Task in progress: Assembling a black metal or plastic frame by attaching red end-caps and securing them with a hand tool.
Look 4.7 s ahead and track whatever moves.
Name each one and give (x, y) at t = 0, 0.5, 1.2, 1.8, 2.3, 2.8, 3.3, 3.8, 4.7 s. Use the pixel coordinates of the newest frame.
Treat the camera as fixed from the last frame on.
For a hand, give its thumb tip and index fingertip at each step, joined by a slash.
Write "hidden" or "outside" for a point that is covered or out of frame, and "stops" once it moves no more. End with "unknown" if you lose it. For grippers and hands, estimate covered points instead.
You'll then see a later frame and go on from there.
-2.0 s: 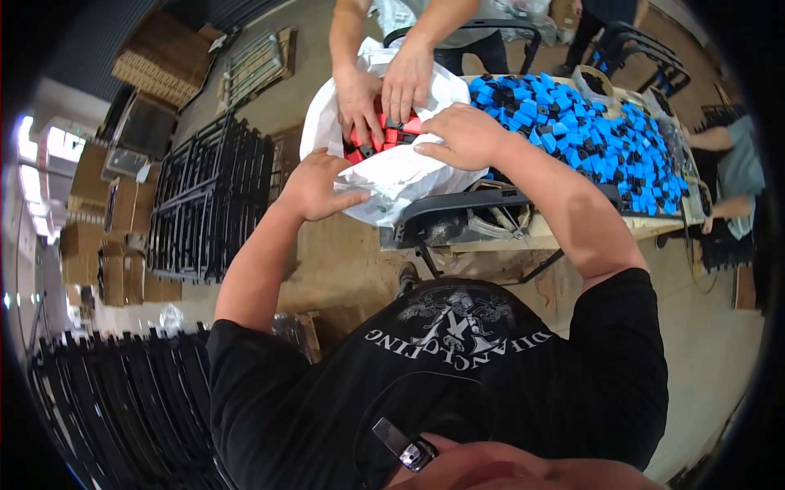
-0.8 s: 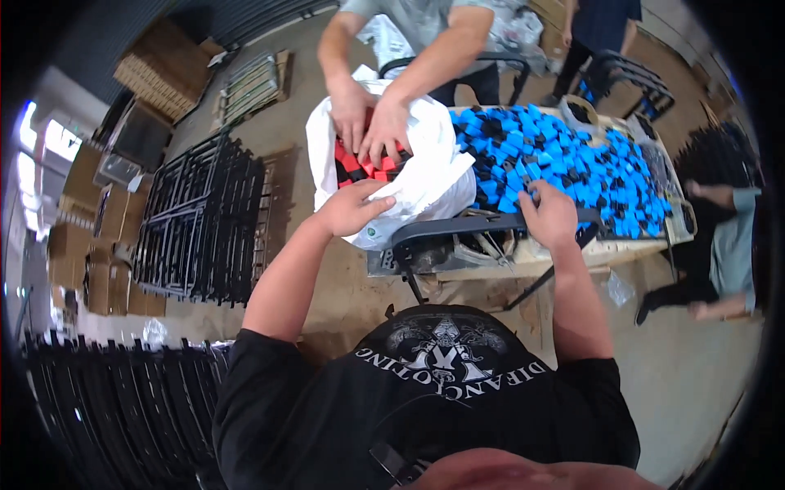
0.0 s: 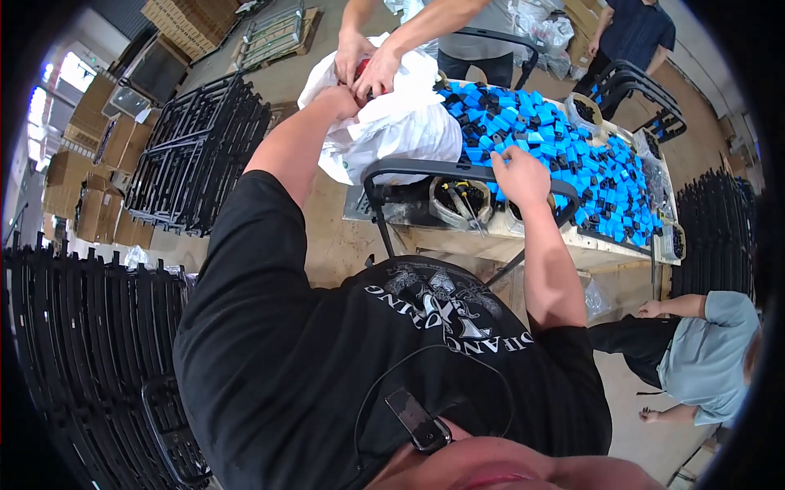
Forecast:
red and black end-cap: hidden hidden hidden (352, 59) (344, 55) (349, 91) (415, 241) (417, 244) (420, 262)
left hand: (358, 114)/(347, 98) (353, 111)/(339, 101) (363, 110)/(359, 99) (357, 77)/(363, 60) (365, 72)/(362, 49) (349, 108)/(348, 80) (411, 241)/(415, 222) (430, 232)/(428, 237) (427, 250)/(424, 256)
right hand: (496, 157)/(508, 161) (497, 158)/(509, 163) (497, 159)/(509, 164) (515, 157)/(524, 152) (488, 259)/(490, 251) (487, 280)/(488, 276) (414, 239)/(409, 247) (509, 213)/(514, 208) (512, 205)/(511, 204)

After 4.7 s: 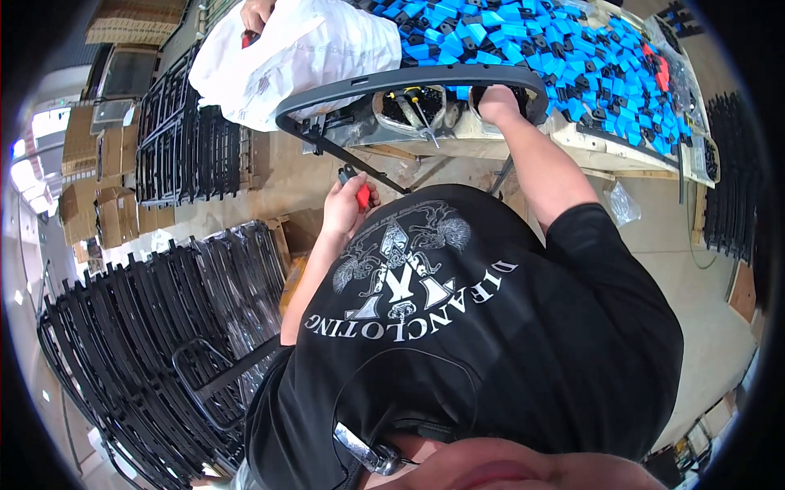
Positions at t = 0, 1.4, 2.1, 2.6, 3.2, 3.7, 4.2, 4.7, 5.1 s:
red and black end-cap: (358, 190) (364, 192) (360, 190) (349, 193) (340, 198) (349, 189) (361, 166) (390, 145) (433, 145)
left hand: (362, 175)/(364, 181) (367, 176)/(369, 179) (365, 172)/(366, 175) (350, 179)/(353, 182) (339, 184)/(343, 187) (351, 173)/(354, 178) (370, 160)/(370, 159) (404, 161)/(383, 129) (206, 77)/(199, 68)
right hand: (486, 100)/(487, 98) (493, 96)/(495, 97) (496, 73)/(493, 76) (426, 97)/(430, 99) (415, 89)/(421, 89) (426, 99)/(432, 92) (418, 111)/(400, 136) (390, 125)/(384, 146) (431, 122)/(425, 149)

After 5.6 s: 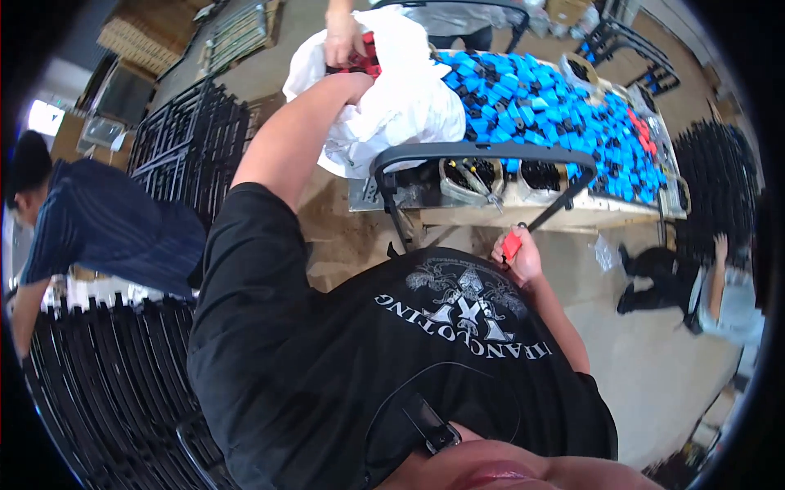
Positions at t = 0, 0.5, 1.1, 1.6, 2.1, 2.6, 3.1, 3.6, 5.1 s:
red and black end-cap: (512, 243) (519, 264) (549, 255) (521, 225) (492, 244) (504, 236) (534, 201) (527, 200) (398, 245)
red and black end-cap: hidden hidden (348, 47) (487, 219) (470, 251) (485, 232) (526, 183) (528, 169) (528, 169)
left hand: (374, 105)/(377, 98) (383, 72)/(385, 80) (349, 75)/(350, 69) (484, 204)/(484, 194) (477, 221)/(482, 232) (490, 214)/(491, 220) (471, 220)/(473, 228) (473, 219)/(475, 224) (375, 221)/(376, 222)
right hand: (516, 227)/(503, 241) (527, 249)/(516, 264) (554, 239)/(545, 256) (515, 212)/(507, 227) (481, 247)/(476, 247) (496, 227)/(487, 230) (527, 176)/(527, 185) (532, 180)/(522, 197) (385, 249)/(388, 249)

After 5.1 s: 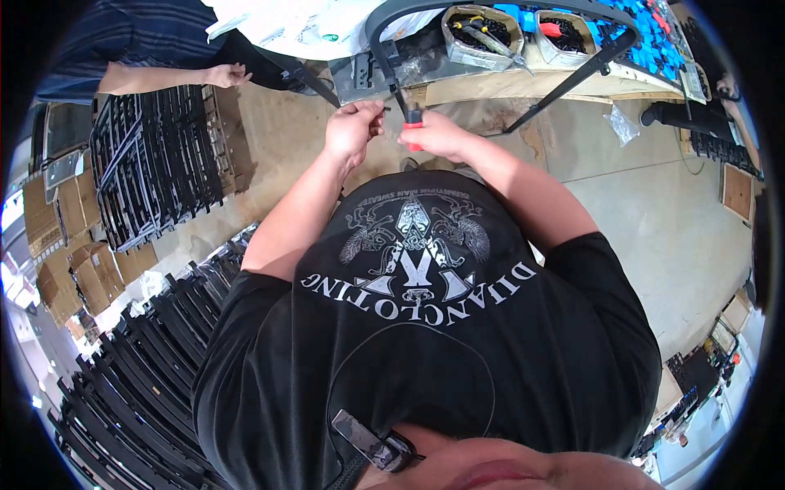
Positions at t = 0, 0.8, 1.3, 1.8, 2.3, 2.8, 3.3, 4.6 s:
red and black end-cap: (415, 130) (397, 103) (397, 107) (399, 107) (399, 97) (401, 96) (402, 95) (396, 97)
small black bolt: (384, 109) (381, 96) (380, 92) (388, 89) hidden hidden hidden hidden
left hand: (379, 106)/(380, 108) (373, 92)/(376, 93) (369, 89)/(372, 94) (385, 93)/(383, 96) (402, 114)/(396, 93) (421, 125)/(418, 108) (408, 123)/(405, 111) (387, 90)/(379, 101)
right hand: (400, 138)/(403, 137) (390, 119)/(394, 105) (390, 115)/(391, 110) (399, 107)/(394, 108) (438, 77)/(406, 96) (442, 76)/(403, 96) (414, 112)/(408, 116) (397, 79)/(401, 94)

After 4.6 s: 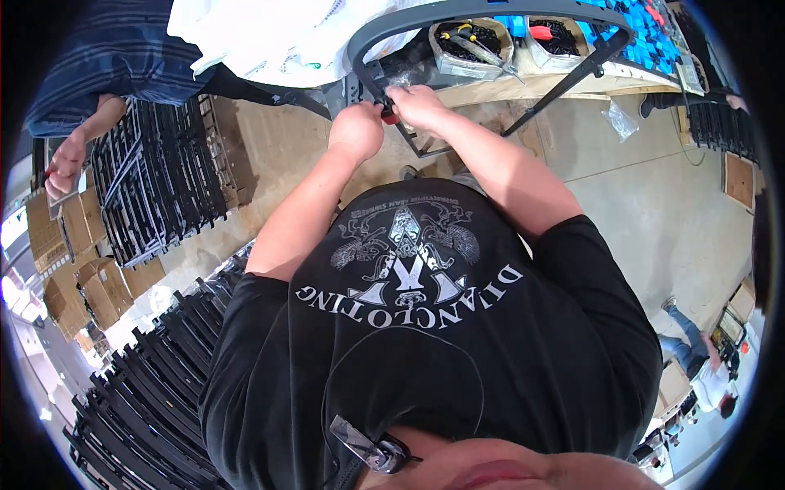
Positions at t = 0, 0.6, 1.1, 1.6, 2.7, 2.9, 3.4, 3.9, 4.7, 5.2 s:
black U-shaped tube frame: (481, 6) (481, 6) (481, 6) outside (499, 3) stops
red and black end-cap: (389, 114) (389, 112) (385, 113) hidden (418, 103) stops
red and black end-cap: (541, 32) (541, 32) (541, 32) (541, 32) (541, 32) (543, 34) (544, 54) (577, 100) (574, 87) (576, 87)
small black bolt: hidden hidden hidden hidden (592, 100) (608, 103) (621, 126) (604, 77) (595, 71) (589, 67)
left hand: (380, 107)/(373, 118) (378, 106)/(371, 115) (378, 109)/(369, 119) (469, 141)/(464, 130) (591, 94)/(585, 96) (564, 46)/(558, 35) (568, 51)/(555, 41) (599, 96)/(588, 96) (593, 93)/(585, 85) (591, 90)/(585, 90)
right hand: (389, 95)/(395, 109) (390, 90)/(393, 102) (387, 92)/(389, 107) (460, 96)/(428, 111) (596, 105)/(589, 111) (614, 101)/(608, 114) (627, 123)/(622, 132) (610, 74)/(602, 85) (599, 62)/(597, 78) (595, 60)/(585, 75)

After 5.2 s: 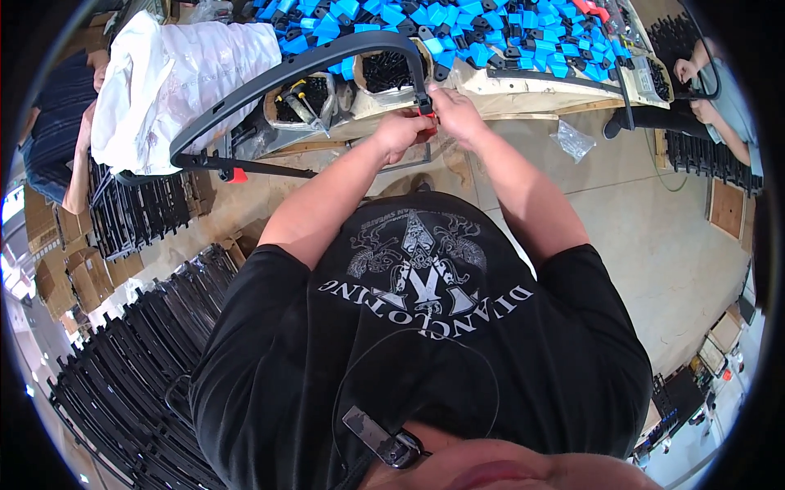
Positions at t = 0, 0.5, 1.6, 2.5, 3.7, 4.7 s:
red and black end-cap: (428, 118) (429, 124) (423, 110) (425, 111) (417, 111) (393, 118)
yellow-handled hand tools: (302, 104) (302, 104) (302, 104) (302, 104) (302, 104) (287, 163)
left hand: (433, 120)/(433, 120) (430, 137)/(432, 123) (410, 95)/(412, 113) (415, 99)/(415, 100) (369, 109)/(351, 101) (289, 189)/(286, 183)
right hand: (435, 84)/(428, 104) (455, 88)/(412, 109) (428, 103)/(435, 104) (427, 103)/(435, 102) (435, 109)/(445, 115) (298, 169)/(303, 157)

